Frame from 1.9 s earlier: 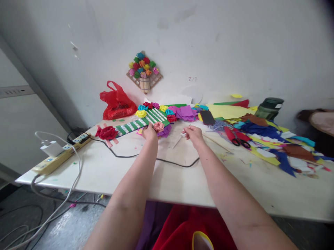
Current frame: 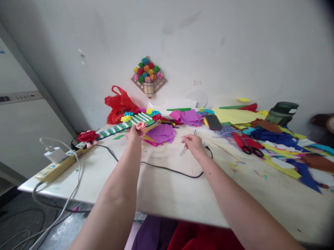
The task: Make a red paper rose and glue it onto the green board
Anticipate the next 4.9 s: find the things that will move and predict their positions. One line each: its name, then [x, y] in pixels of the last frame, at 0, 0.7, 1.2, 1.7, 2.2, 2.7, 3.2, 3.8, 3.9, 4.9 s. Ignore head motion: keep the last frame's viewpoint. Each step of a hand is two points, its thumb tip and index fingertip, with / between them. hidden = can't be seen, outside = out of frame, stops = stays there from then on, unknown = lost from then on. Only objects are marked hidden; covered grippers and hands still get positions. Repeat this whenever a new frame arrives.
right hand: [183, 137]/[182, 141] [168, 142]/[169, 148] [167, 144]/[166, 149] [175, 140]/[176, 143] [185, 138]/[183, 141] [183, 140]/[183, 138] [180, 139]/[179, 136] [183, 137]/[179, 134] [185, 135]/[180, 132] unknown

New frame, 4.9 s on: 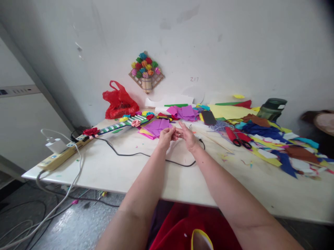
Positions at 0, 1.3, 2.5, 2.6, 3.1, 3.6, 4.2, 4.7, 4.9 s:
left hand: [176, 126]/[175, 132] [176, 126]/[176, 133] [182, 130]/[184, 134] [183, 131]/[185, 134] [179, 129]/[177, 133] [180, 127]/[179, 134] [178, 126]/[176, 134] [177, 126]/[175, 132] [179, 128]/[176, 134]

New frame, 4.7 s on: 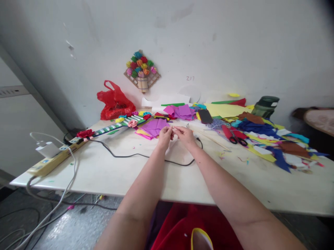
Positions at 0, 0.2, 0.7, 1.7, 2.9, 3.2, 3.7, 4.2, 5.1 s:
bright pink paper squares: [145, 137] [145, 137] [145, 137] [145, 137] [145, 137] [145, 136] [146, 133] [148, 129] [155, 127]
left hand: [174, 126]/[172, 131] [177, 128]/[174, 133] [178, 129]/[182, 131] [162, 124]/[164, 131] [127, 134]/[128, 133] [130, 135]/[132, 133] [133, 133]/[135, 133] [134, 132]/[135, 133] [136, 130]/[136, 128]
right hand: [174, 130]/[171, 127] [175, 128]/[174, 127] [182, 126]/[181, 131] [190, 127]/[187, 127] [149, 138]/[149, 138] [148, 137]/[151, 137] [148, 130]/[148, 131] [155, 120]/[158, 121] [164, 119]/[166, 118]

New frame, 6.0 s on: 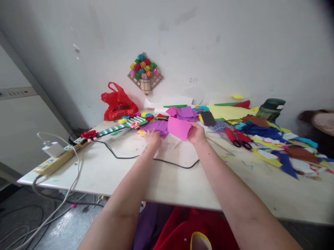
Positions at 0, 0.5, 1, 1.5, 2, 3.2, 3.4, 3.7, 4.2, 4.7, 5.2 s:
bright pink paper squares: [179, 128] [183, 127] [177, 131] [181, 136] [183, 138] [182, 133] [180, 134] [180, 134] [180, 134] [179, 135] [177, 133]
left hand: [159, 136]/[161, 133] [186, 138]/[180, 119] [174, 131]/[178, 128] [174, 133]/[176, 131] [179, 137]/[179, 136] [175, 139]/[173, 137] [173, 138]/[173, 135] [174, 139]/[174, 134] [172, 138]/[173, 135] [175, 129]/[173, 132] [173, 128]/[170, 134]
right hand: [190, 123]/[191, 123] [189, 125]/[191, 125] [188, 123]/[189, 124] [193, 122]/[192, 123] [184, 128]/[189, 133] [188, 125]/[193, 131] [187, 126]/[191, 131] [185, 126]/[190, 132] stops

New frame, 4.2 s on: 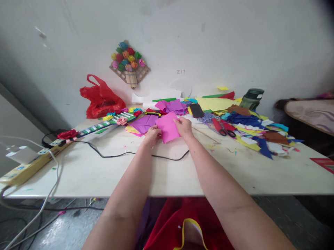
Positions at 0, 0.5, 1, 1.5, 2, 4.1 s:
bright pink paper squares: [169, 128] [168, 129] [166, 127] [165, 129] [163, 135] [144, 110]
left hand: [161, 133]/[162, 129] [163, 123]/[162, 127] [161, 122]/[159, 129] [158, 119]/[157, 126] [161, 124]/[158, 125] [122, 100]/[124, 101]
right hand: [174, 119]/[179, 125] [174, 120]/[177, 126] [173, 120]/[176, 126] [170, 120]/[174, 127] [165, 123]/[172, 131] unknown

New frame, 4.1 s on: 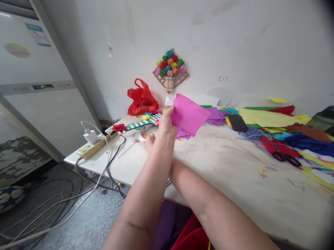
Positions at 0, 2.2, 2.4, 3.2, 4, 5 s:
bright pink paper squares: [189, 115] [188, 131] [188, 133] [186, 130] [190, 132] [200, 136]
left hand: [171, 103]/[171, 104] [180, 123]/[181, 119] [181, 124]/[182, 120] [179, 124]/[179, 120] [182, 125]/[183, 122] [193, 127]/[192, 125]

